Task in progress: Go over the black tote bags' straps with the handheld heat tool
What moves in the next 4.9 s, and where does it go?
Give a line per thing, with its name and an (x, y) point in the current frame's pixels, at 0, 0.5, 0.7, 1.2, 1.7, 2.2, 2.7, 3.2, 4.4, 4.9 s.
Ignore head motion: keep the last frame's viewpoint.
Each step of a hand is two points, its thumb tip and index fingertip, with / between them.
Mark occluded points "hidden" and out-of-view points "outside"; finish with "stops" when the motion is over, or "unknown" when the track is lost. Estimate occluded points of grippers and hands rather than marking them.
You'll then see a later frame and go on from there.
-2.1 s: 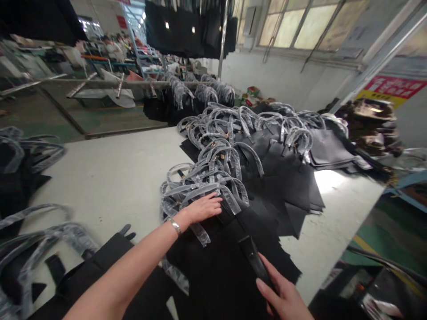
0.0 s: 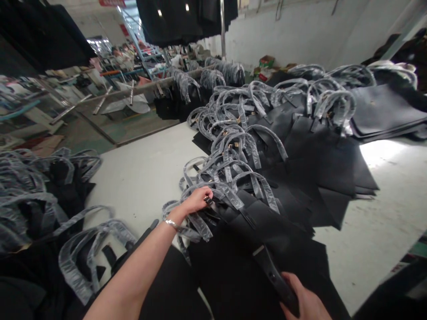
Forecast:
black handheld heat tool: (275, 277) (277, 281) (278, 282) (260, 275) (268, 254) (265, 268) (259, 251) (262, 253) (260, 255) (252, 260)
black tote panel with wrapped strap: (248, 271) (255, 281) (266, 290) (263, 306) (258, 300) (259, 307) (262, 296) (264, 298) (261, 303) (261, 310)
left hand: (212, 201)/(211, 202) (210, 218)/(209, 216) (218, 249)/(213, 242) (240, 268)/(240, 258) (227, 267)/(222, 255) (230, 261)/(233, 259) (259, 278)/(260, 278) (261, 273)/(266, 279) (261, 279)/(257, 290) (250, 282)/(247, 286)

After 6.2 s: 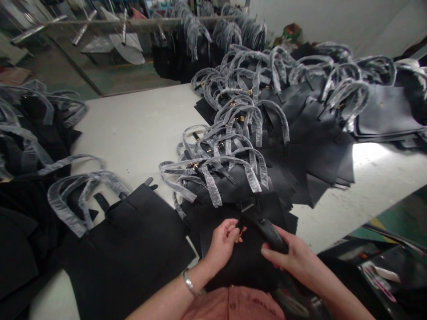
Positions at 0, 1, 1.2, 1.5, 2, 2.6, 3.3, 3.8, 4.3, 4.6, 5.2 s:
black handheld heat tool: (266, 230) (271, 246) (266, 239) (260, 226) (228, 229) (221, 208) (285, 215) (316, 245) (333, 254) (321, 243) (274, 216)
black tote panel with wrapped strap: (244, 249) (246, 250) (246, 249) (248, 247) (246, 245) (241, 245) (245, 245) (240, 247) (233, 249) (245, 247) (238, 245)
left hand: (241, 229)/(242, 226) (249, 233)/(247, 224) (247, 231)/(247, 224) (244, 230)/(244, 219) (205, 215)/(204, 214) (208, 216)/(209, 213) (217, 216)/(218, 216) unknown
right hand: (267, 253)/(259, 233) (272, 267)/(262, 243) (266, 262)/(259, 238) (258, 246)/(258, 224) (229, 243)/(227, 221) (222, 222)/(224, 204) (279, 221)/(278, 207) (313, 246)/(310, 233) (328, 253)/(327, 241) (319, 251)/(316, 238) (276, 223)/(276, 212)

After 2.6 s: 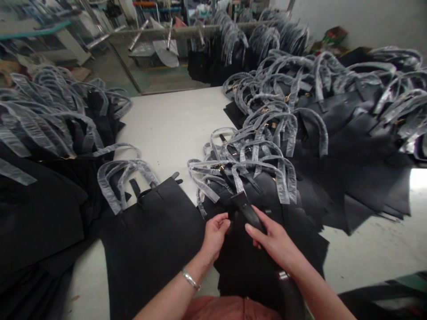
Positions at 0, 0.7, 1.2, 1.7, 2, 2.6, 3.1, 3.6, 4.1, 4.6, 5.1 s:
black handheld heat tool: (248, 214) (322, 236) (357, 279) (380, 296) (365, 279) (305, 235) (279, 237) (272, 225) (252, 230) (308, 260) (347, 263)
black tote panel with wrapped strap: (266, 258) (268, 259) (267, 260) (266, 261) (267, 260) (257, 257) stops
left hand: (233, 219)/(233, 216) (242, 222)/(242, 221) unknown
right hand: (250, 229)/(250, 210) (316, 242)/(312, 226) (356, 281)/(348, 264) (375, 293)/(371, 278) (362, 288)/(356, 272) (307, 242)/(306, 230) (279, 243)/(274, 230) (275, 235)/(275, 220) (250, 241)/(249, 220) (306, 265)/(301, 249) (333, 249)/(329, 249)

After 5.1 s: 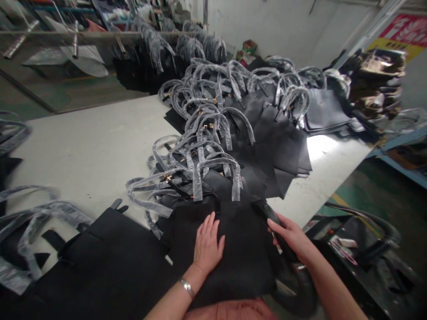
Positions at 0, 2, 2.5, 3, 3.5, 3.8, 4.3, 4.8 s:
black handheld heat tool: (276, 224) (279, 230) (281, 215) (294, 207) (278, 211) (253, 216) (224, 203) (228, 209)
left hand: (220, 235)/(219, 221) (154, 240)/(148, 229) (235, 249)/(241, 229) (234, 255)/(240, 232) (238, 256)/(239, 233) (246, 265)/(245, 239) (249, 271)/(248, 244) (248, 271)/(247, 244)
right hand: (265, 218)/(265, 218) (271, 225)/(271, 223) (271, 202)/(272, 206) (285, 201)/(283, 199) (274, 209)/(271, 201) (251, 218)/(248, 205) (221, 207)/(220, 197) (223, 214)/(223, 200)

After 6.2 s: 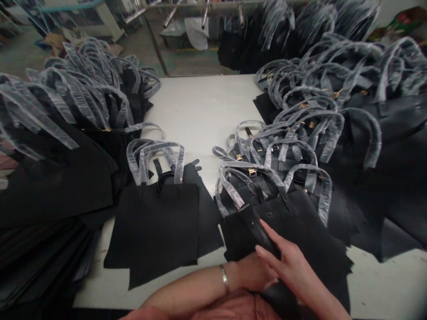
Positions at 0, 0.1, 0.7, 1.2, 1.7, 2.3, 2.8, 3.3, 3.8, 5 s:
black handheld heat tool: (260, 233) (265, 243) (248, 245) (246, 244) (237, 238) (265, 238) (292, 251) (295, 255) (299, 259) (297, 261)
black tote panel with wrapped strap: (284, 249) (284, 249) (284, 249) (284, 249) (284, 249) (284, 249) (284, 249) (278, 234) (285, 265) (284, 264)
left hand: (271, 274)/(274, 271) (244, 245)/(249, 244) (231, 221)/(226, 223) (233, 250)/(238, 246) (233, 253)/(238, 252) (236, 228)/(244, 229) (260, 176)/(259, 180) (261, 210)/(260, 208) (267, 229)/(267, 223) (270, 240)/(267, 229)
right hand: (260, 245)/(258, 220) (266, 256)/(263, 230) (250, 258)/(249, 233) (248, 256)/(247, 233) (235, 245)/(238, 226) (264, 255)/(265, 226) (292, 271)/(293, 243) unknown

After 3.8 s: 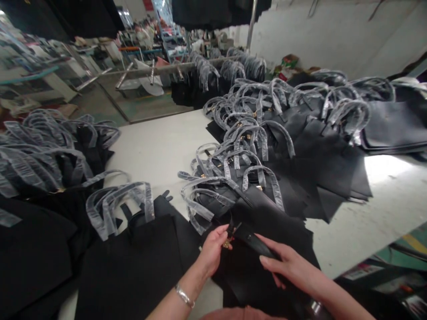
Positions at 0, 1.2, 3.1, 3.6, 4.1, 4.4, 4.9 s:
black handheld heat tool: (258, 246) (259, 249) (385, 285) (279, 231) (261, 206) (261, 228) (256, 231)
black tote panel with wrapped strap: (259, 260) (260, 259) (269, 245) (263, 237) stops
left hand: (231, 232)/(234, 226) (240, 241)/(236, 232) (223, 199)/(219, 192) (243, 236)/(249, 228) (245, 243)/(250, 230) (245, 244)/(249, 232) (235, 238)/(242, 236)
right hand: (258, 255)/(250, 235) (258, 255)/(250, 236) (375, 278)/(377, 268) (277, 235)/(275, 221) (255, 202)/(254, 195) (261, 233)/(257, 219) (252, 236)/(249, 221)

